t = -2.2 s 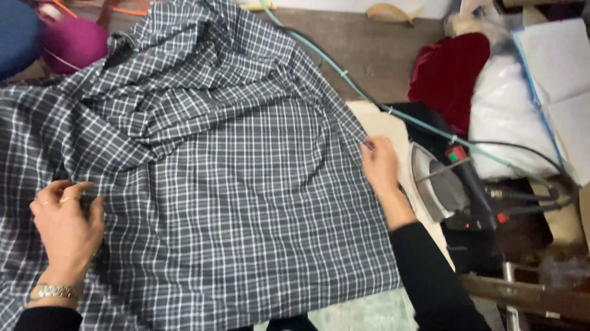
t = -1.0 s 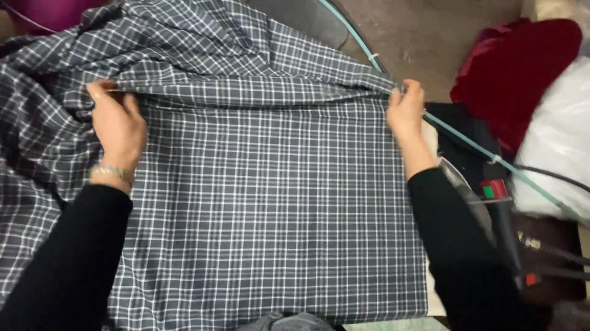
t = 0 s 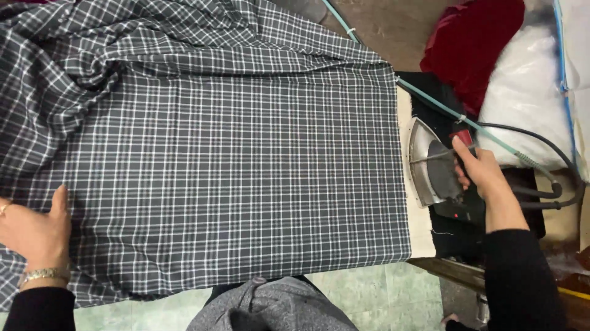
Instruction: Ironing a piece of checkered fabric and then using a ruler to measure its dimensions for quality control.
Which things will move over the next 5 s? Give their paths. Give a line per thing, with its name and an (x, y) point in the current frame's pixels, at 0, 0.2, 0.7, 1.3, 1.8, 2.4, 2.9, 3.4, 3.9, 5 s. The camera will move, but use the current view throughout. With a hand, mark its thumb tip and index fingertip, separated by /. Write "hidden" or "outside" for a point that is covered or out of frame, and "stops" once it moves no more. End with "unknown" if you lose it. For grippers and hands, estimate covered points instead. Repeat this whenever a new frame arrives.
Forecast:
grey checkered fabric garment: (203, 147) (203, 147) (169, 154) (155, 147) (145, 132) (145, 132) (145, 132) (145, 132) (145, 132) (161, 163)
steam iron: (444, 167) (423, 180) (337, 188) (142, 204) (341, 144) (346, 118) (197, 115) (350, 141) (454, 161) (456, 157)
left hand: (61, 185)/(3, 206) (55, 191)/outside (38, 200)/(25, 212) (32, 203)/(24, 209) (16, 194)/outside (214, 110)/(203, 86) (127, 145)/(105, 125) (104, 164)/(81, 145) (101, 169)/(67, 149) outside
right hand: (452, 140)/(460, 166) (430, 165)/(445, 188) (322, 176)/(346, 192) (83, 221)/(143, 215) (325, 125)/(340, 135) (331, 101)/(362, 116) (152, 95)/(193, 104) (331, 110)/(351, 129) (467, 126)/(481, 139) (431, 237)/(433, 239)

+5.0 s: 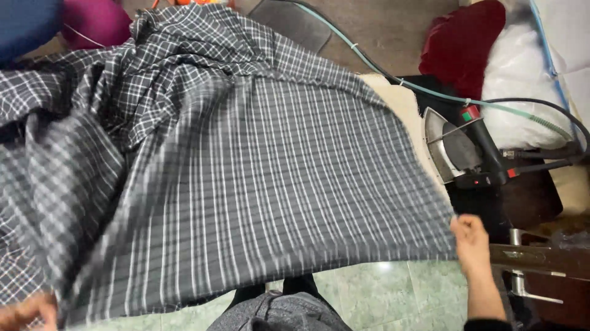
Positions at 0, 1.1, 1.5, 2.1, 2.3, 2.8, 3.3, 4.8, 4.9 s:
grey checkered fabric garment: (212, 170) (213, 146) (229, 152) (234, 165) stops
steam iron: (466, 149) (466, 149) (466, 149) (466, 149) (459, 149) (438, 160) (383, 171) (431, 159) (450, 158)
left hand: (52, 309)/(52, 312) (149, 155)/(132, 138) (133, 142)/(111, 126) (137, 210)/(131, 177) (213, 211)/(219, 189) (281, 237)/(289, 236) (148, 207)/(136, 180) (112, 207)/(107, 181) (113, 205)/(109, 180)
right hand: (454, 222)/(456, 224) (340, 73)/(335, 76) (386, 73)/(387, 70) (447, 138)/(456, 123) (466, 125)/(475, 131) (436, 139)/(453, 155) (368, 163)/(398, 168) (422, 126)/(441, 143) (443, 125)/(465, 143)

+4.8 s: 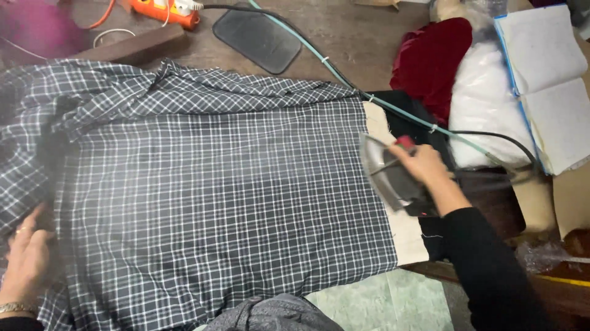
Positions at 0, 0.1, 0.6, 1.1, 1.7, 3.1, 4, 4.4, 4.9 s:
grey checkered fabric garment: (189, 188) (189, 188) (155, 202) (118, 220) (117, 227) (152, 170) (152, 170) (152, 170) (135, 191)
steam iron: (398, 177) (418, 175) (426, 172) (426, 172) (426, 172) (426, 172) (281, 42) (262, 33) (266, 36)
left hand: (47, 235)/(44, 204) (48, 233)/(46, 203) (84, 214)/(66, 215) (34, 256)/(36, 266) (58, 323)/outside (160, 202)/(154, 217) (161, 194)/(157, 211) stops
right hand: (387, 146)/(408, 162) (409, 144)/(431, 161) (369, 203)/(383, 197) (407, 220)/(406, 217) (380, 248)/(394, 258) (423, 189)/(458, 173) (264, 17)/(285, 19) (245, 11)/outside (264, 77)/(265, 76)

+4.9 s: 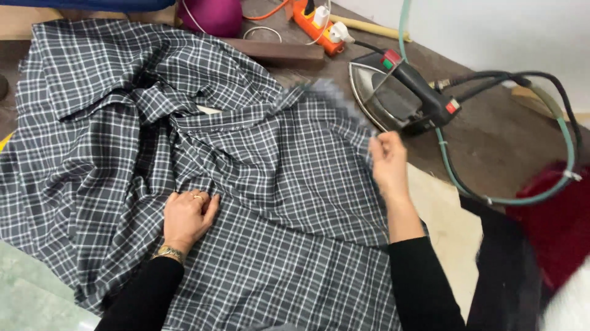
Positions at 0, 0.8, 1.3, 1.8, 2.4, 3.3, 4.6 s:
grey checkered fabric garment: (198, 188) (148, 231) (161, 249) (173, 200) (163, 212) (175, 221) (200, 247)
left hand: (220, 197)/(205, 210) (220, 241)/(223, 234) (127, 274)/(132, 267) (204, 256)/(198, 245) (203, 258)/(209, 221) (157, 185)/(165, 191) (244, 235)/(229, 233)
right hand: (371, 143)/(372, 143) (384, 289)/(383, 278) (543, 316)/(547, 319) (355, 271)/(368, 247) (363, 280)/(362, 273) (406, 277)/(404, 303) (495, 275)/(486, 273)

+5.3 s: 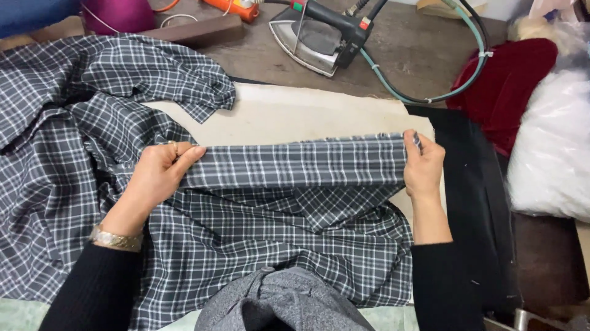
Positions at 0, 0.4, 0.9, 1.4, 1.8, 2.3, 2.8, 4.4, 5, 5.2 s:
grey checkered fabric garment: (180, 193) (168, 183) (166, 191) (159, 193) (158, 191) (177, 187) (149, 177) (156, 152) (168, 146) (159, 152)
left hand: (199, 151)/(192, 171) (297, 180)/(296, 158) (108, 125)/(107, 140) (106, 135)/(110, 147) (104, 124)/(105, 134) (85, 94)/(73, 114) (172, 210)/(172, 138) (24, 197)/(19, 154) (191, 144)/(195, 151) (144, 166)/(144, 175)
right hand: (408, 132)/(402, 153) (286, 160)/(284, 156) (365, 198)/(364, 202) (336, 208)/(336, 205) (361, 200)/(362, 198) (404, 276)/(395, 277) (229, 115)/(217, 94) (306, 154)/(299, 145) (331, 163)/(327, 160) (342, 170)/(349, 170)

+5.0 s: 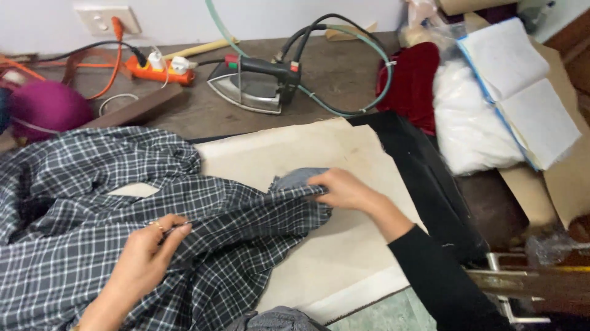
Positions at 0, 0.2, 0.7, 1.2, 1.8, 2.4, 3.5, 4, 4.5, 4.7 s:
grey checkered fabric garment: (138, 230) (130, 240) (168, 266) (162, 254) stops
long yellow ruler: outside outside outside outside outside outside hidden hidden (159, 323) (209, 290)
blue padded sleeve board: (4, 109) (4, 109) (4, 109) (4, 109) (4, 109) (4, 109) outside outside stops
left hand: (186, 231)/(191, 235) (147, 270)/(148, 278) outside outside outside outside unknown
right hand: (314, 199)/(310, 197) (326, 203)/(332, 201) (304, 193)/(314, 195) (281, 191)/(283, 197) (271, 210)/(272, 216) (160, 201)/(165, 202) outside outside (243, 226)/(245, 208) (303, 213)/(308, 195)

